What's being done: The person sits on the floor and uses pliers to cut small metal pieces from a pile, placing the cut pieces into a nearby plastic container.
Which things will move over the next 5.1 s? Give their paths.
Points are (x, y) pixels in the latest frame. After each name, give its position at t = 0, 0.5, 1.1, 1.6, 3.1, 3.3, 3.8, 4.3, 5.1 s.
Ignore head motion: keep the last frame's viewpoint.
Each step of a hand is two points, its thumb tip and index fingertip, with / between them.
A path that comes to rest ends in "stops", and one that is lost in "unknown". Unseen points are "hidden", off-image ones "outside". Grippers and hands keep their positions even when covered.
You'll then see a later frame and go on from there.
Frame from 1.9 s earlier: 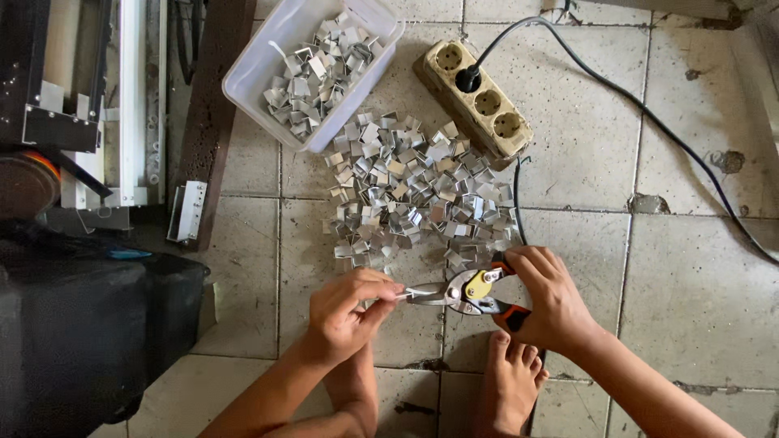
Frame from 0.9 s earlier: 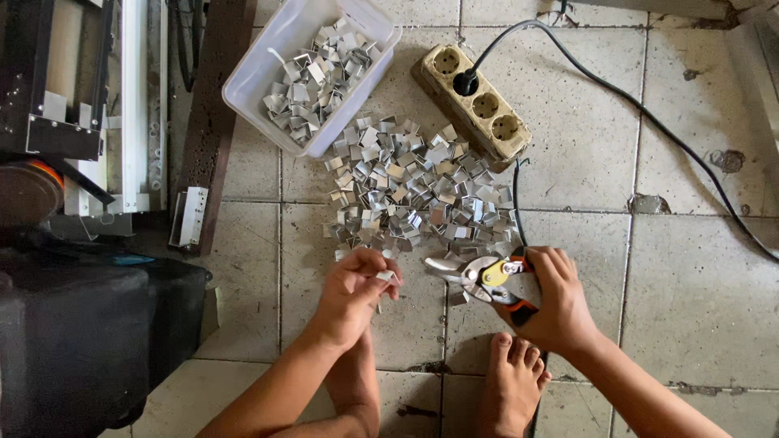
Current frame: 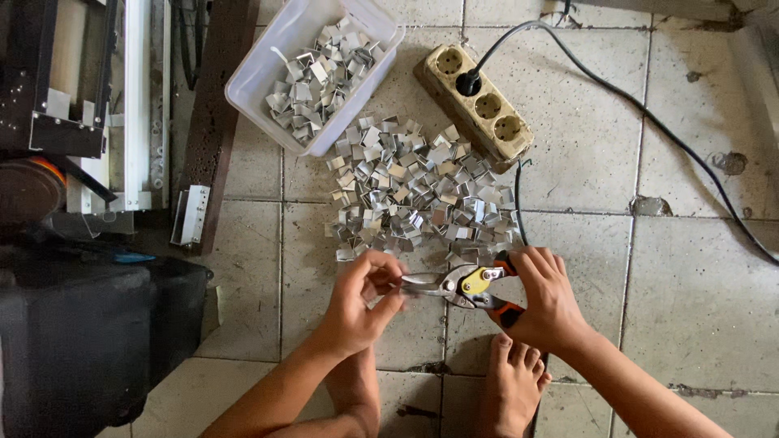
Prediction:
yellow and orange metal snips: (472, 287) (473, 287) (500, 275) (488, 284) (471, 288) (463, 294) (468, 298) (471, 295) (507, 283)
small metal angle piece: hidden hidden hidden hidden (375, 282) (390, 290) (391, 299) (395, 300) hidden
left hand: (407, 297)/(398, 278) (396, 282)/(399, 269) (372, 230)/(379, 223) (310, 164)/(314, 160) (389, 288)/(386, 254) (387, 293)/(394, 254) (387, 295)/(399, 269) (392, 296)/(403, 268) (291, 92)/(292, 87)
right hand: (485, 309)/(505, 271) (494, 312)/(509, 265) (502, 298)/(522, 281) (497, 311)/(519, 293) (489, 317)/(503, 278) (491, 320)/(497, 278) (506, 317)/(510, 283) (501, 310)/(507, 271) (514, 304)/(524, 252)

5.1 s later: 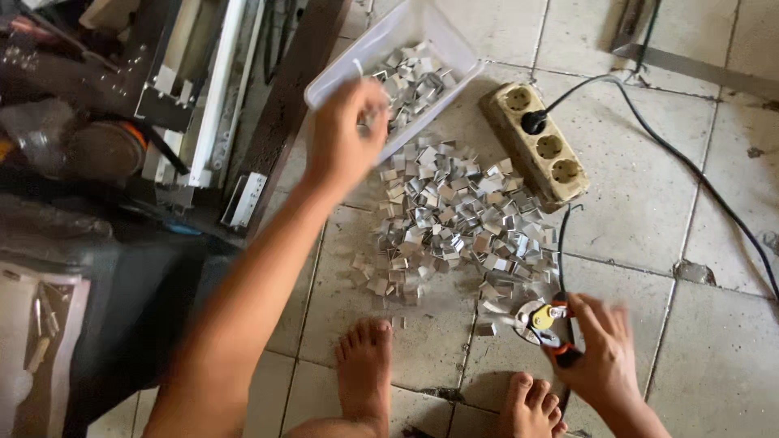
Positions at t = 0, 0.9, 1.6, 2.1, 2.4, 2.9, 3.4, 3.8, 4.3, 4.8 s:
yellow and orange metal snips: (540, 322) (523, 317) (503, 315) (507, 317) (510, 325) (515, 320) (529, 308) (512, 311) (513, 320) (530, 303)
small metal angle piece: hidden hidden (439, 288) (438, 298) (451, 308) (451, 309) (447, 295) (452, 301) (457, 312) (380, 91)
left hand: (377, 104)/(382, 100) (371, 230)/(374, 226) (438, 296)/(433, 284) (439, 302)/(437, 295) (446, 310)/(442, 307) (444, 316)/(441, 311) (440, 299)/(433, 292) (449, 313)/(434, 312) (462, 330)/(450, 329) (379, 94)/(376, 92)
right hand: (544, 345)/(564, 296) (520, 349)/(535, 312) (517, 349)/(537, 298) (522, 350)/(542, 296) (543, 343)/(556, 310) (544, 334)/(557, 290) (560, 322)/(571, 284) (530, 334)/(560, 284) (528, 330)/(549, 293) (528, 333)/(562, 302)

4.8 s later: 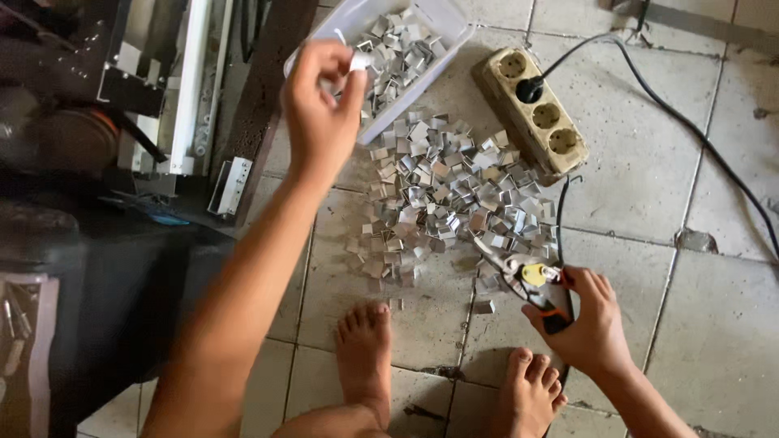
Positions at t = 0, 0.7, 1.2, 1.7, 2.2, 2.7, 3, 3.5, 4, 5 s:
yellow and orange metal snips: (528, 280) (506, 294) (504, 299) (503, 302) (503, 298) (512, 298) (532, 285) (510, 296) (496, 306) (499, 302)
small metal angle piece: hidden hidden hidden hidden hidden hidden hidden hidden (383, 255) (437, 296)
left hand: (360, 64)/(356, 62) (371, 230)/(370, 228) (435, 293)/(432, 283) (435, 289)/(428, 287) (438, 287)/(434, 282) (442, 285)/(439, 283) (402, 121)/(402, 133) (352, 233)/(349, 228) (377, 257)/(378, 252) (428, 299)/(424, 294)
right hand: (527, 310)/(561, 278) (514, 329)/(538, 286) (530, 325)/(544, 268) (535, 303)/(551, 301) (519, 324)/(542, 281) (541, 298)/(554, 304) (534, 314)/(564, 304) (524, 328)/(540, 301) (518, 331)/(535, 277) (543, 299)/(542, 294)

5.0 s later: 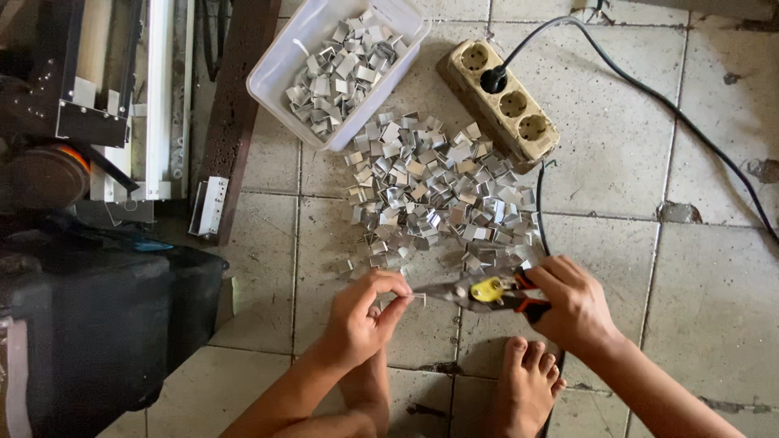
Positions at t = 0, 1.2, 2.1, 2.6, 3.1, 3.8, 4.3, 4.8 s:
yellow and orange metal snips: (486, 293) (472, 333) (474, 302) (484, 300) (492, 291) (494, 284) stops
small metal angle piece: (416, 296) (306, 95) hidden hidden hidden hidden hidden hidden
small metal angle piece: hidden hidden (381, 273) (413, 288) (417, 287) stops
left hand: (408, 299)/(404, 294) (321, 96)/(315, 92) (373, 274)/(379, 267) (408, 297)/(411, 281) (411, 284)/(403, 298) (413, 281)/(402, 291) (422, 282)/(402, 298) (422, 284)/(405, 298)
right hand: (529, 286)/(527, 281) (517, 339)/(503, 320) (493, 329)/(506, 282) (503, 335)/(519, 274) (521, 314)/(528, 260) (523, 304)/(532, 250) (507, 308)/(529, 246) (510, 310)/(532, 244)

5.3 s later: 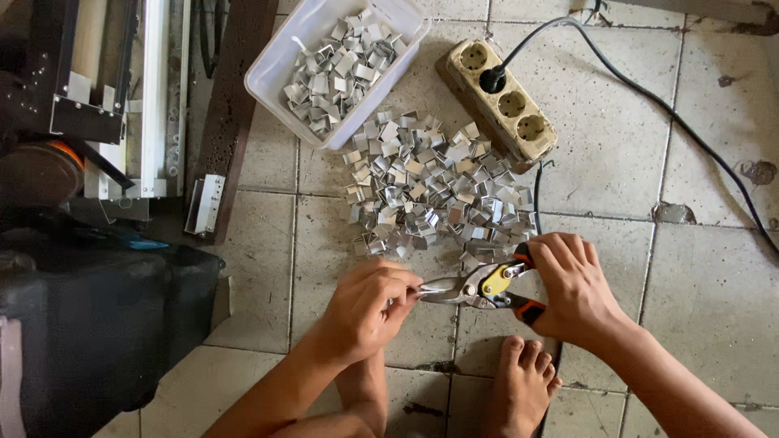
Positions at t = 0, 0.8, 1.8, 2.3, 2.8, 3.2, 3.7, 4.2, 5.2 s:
yellow and orange metal snips: (492, 286) (485, 317) (479, 306) (471, 308) (464, 310) (469, 302) (466, 300) (465, 311) (496, 298)
small metal angle piece: hidden hidden (374, 270) (372, 279) (399, 297) (391, 308) (395, 285) (404, 300) (341, 89)
left hand: (422, 286)/(403, 305) (330, 173)/(328, 169) (372, 274)/(368, 273) (372, 284)/(376, 278) (397, 307)/(384, 304) (389, 311)/(380, 315) (392, 286)/(383, 284) (397, 304)/(384, 305) (333, 80)/(335, 91)
right hand: (518, 301)/(527, 255) (516, 338)/(513, 299) (508, 335)/(512, 295) (502, 339)/(503, 293) (505, 349)/(495, 296) (512, 343)/(507, 286) (513, 343)/(506, 283) (501, 346)/(495, 297) (514, 323)/(526, 273)

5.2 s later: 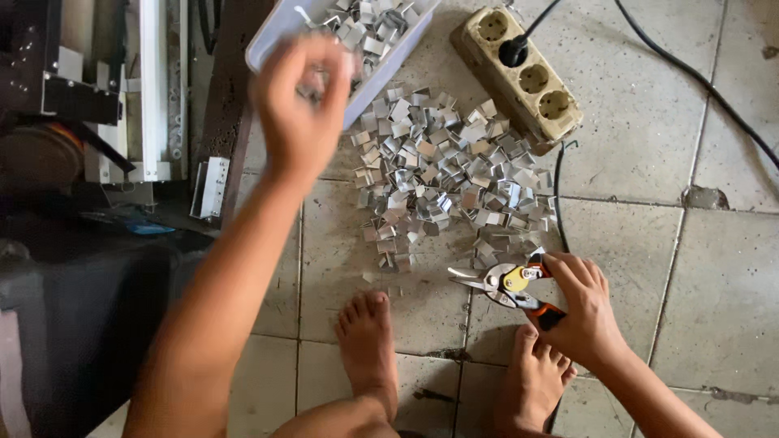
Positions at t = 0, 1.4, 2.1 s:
yellow and orange metal snips: (511, 285) (487, 294) (488, 291)
left hand: (340, 49)/(343, 61) (402, 281)/(402, 278) (407, 283)/(397, 284)
right hand: (529, 311)/(544, 260) (519, 321)/(519, 265) (528, 313)/(516, 256)

